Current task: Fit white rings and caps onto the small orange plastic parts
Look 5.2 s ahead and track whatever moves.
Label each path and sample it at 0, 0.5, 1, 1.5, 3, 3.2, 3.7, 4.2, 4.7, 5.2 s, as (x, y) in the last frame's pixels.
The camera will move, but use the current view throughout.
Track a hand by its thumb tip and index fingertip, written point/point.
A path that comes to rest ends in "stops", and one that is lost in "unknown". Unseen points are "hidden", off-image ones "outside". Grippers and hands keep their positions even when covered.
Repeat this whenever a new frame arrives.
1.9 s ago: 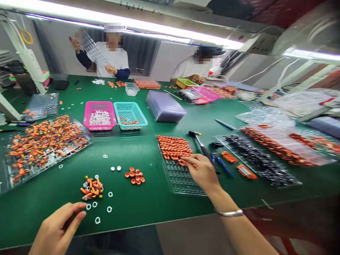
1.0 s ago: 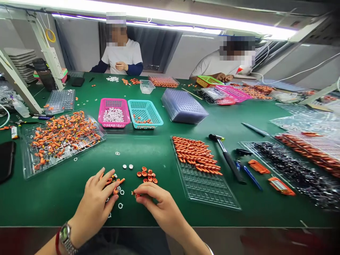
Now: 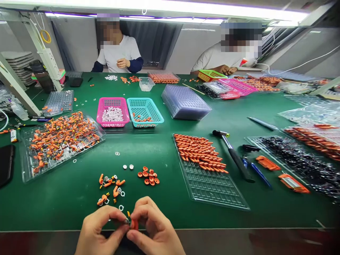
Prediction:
orange plastic earbud part: (133, 223) (140, 226) (140, 227) (141, 232) (171, 216) (169, 217) (162, 217) (154, 218) (147, 220) (147, 221)
left hand: (125, 223)/(126, 224) (121, 223)/(123, 220) (120, 222)/(128, 227) (121, 224)/(125, 235) (130, 165)/(133, 168) (130, 168)/(132, 170) (128, 169)/(128, 172) (136, 215)/(140, 211) (135, 218)/(139, 216) (132, 223)/(136, 208)
right hand: (128, 232)/(132, 225) (134, 220)/(133, 229) (136, 221)/(131, 225) (137, 227)/(131, 231) (159, 211)/(160, 218) (158, 211)/(158, 220) (152, 212)/(153, 219) (144, 214)/(147, 222) (138, 217)/(140, 223) (137, 218)/(141, 226)

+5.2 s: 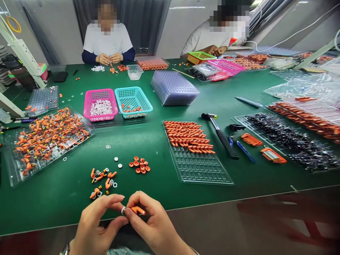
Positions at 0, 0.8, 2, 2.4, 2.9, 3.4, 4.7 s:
orange plastic earbud part: (135, 210) (149, 201) (145, 205) (144, 211) (140, 213) (138, 214) (125, 214)
round orange cap: (131, 164) (131, 164) hidden (126, 209) (124, 210) (126, 214) (123, 214)
left hand: (121, 214)/(123, 200) (132, 193)/(136, 184) (127, 205)/(132, 205) (128, 213)/(131, 208) (128, 211)/(130, 209) (124, 212)/(130, 214) (130, 219)/(131, 213)
right hand: (126, 209)/(130, 216) (143, 197)/(143, 206) (136, 202)/(137, 209) (136, 207)/(138, 216) (133, 209)/(133, 218) (130, 212)/(132, 213) (126, 215)/(127, 215)

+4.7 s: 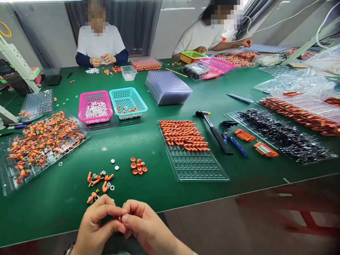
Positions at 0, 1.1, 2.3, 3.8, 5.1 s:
orange plastic earbud part: (122, 218) (125, 221) (126, 214) stops
round orange cap: (120, 218) (126, 219) (126, 213) (122, 211) (124, 210)
left hand: (127, 223)/(128, 217) (121, 214)/(122, 216) (127, 213)/(120, 220) (117, 212)/(122, 208) (118, 212)/(124, 210)
right hand: (123, 219)/(124, 219) (128, 227)/(129, 216) (124, 220)/(127, 219) (128, 220)/(124, 215) (128, 215)/(125, 214)

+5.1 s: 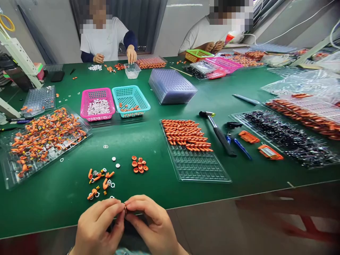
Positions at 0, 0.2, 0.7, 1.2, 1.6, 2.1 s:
left hand: (118, 209)/(125, 208) (118, 211)/(126, 209) (119, 213)/(127, 210) (121, 213)/(125, 212) (124, 210)/(122, 233) (126, 215)/(123, 238)

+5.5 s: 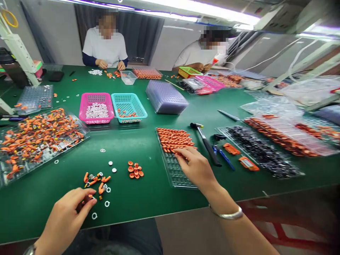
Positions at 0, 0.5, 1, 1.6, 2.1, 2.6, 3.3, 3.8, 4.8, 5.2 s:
orange plastic earbud part: (101, 188) (98, 194) (113, 204) (120, 213) (124, 225) (128, 239) (149, 200) (143, 200) (130, 214) (129, 215)
round white cap: (114, 170) (114, 170) (114, 170) (114, 170) (114, 170) (114, 170) (114, 170) (115, 182) (118, 217) (118, 219)
left hand: (96, 200)/(96, 196) (95, 198)/(97, 200) (108, 213)/(107, 201) (104, 214)/(109, 216) (117, 223)/(111, 231) (110, 233)/(116, 250) (107, 181)/(113, 184) (115, 174)/(121, 176) (120, 221)/(124, 218) (120, 220)/(124, 218)
right hand: (174, 154)/(168, 152) (102, 195)/(95, 199) (113, 208)/(116, 208) (117, 209)/(113, 215) (120, 226)/(116, 230) (122, 236)/(119, 249) (141, 198)/(141, 204) (135, 199)/(137, 207) (123, 217)/(127, 224) (123, 217)/(126, 224)

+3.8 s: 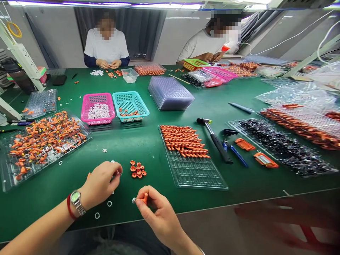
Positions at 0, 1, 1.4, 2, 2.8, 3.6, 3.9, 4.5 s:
orange plastic earbud part: (143, 200) (131, 214) (129, 214) (130, 225) (127, 216) (125, 214) (132, 216) (151, 203)
round white cap: (116, 182) (120, 216) (119, 218) (120, 228) (119, 215) (125, 221) (126, 212) (147, 203)
left hand: (117, 174)/(123, 175) (121, 220)/(125, 218) (121, 220)/(124, 218) (119, 232)/(115, 223) (117, 219)/(119, 209) (125, 227)/(123, 215) (122, 214)/(127, 214) (131, 168)/(137, 171)
right hand: (137, 198)/(139, 206) (125, 216)/(128, 224) (124, 216)/(128, 223) (121, 228)/(124, 232) (125, 221)/(122, 223) (125, 216)/(121, 210) (128, 216)/(124, 219) (150, 202)/(145, 205)

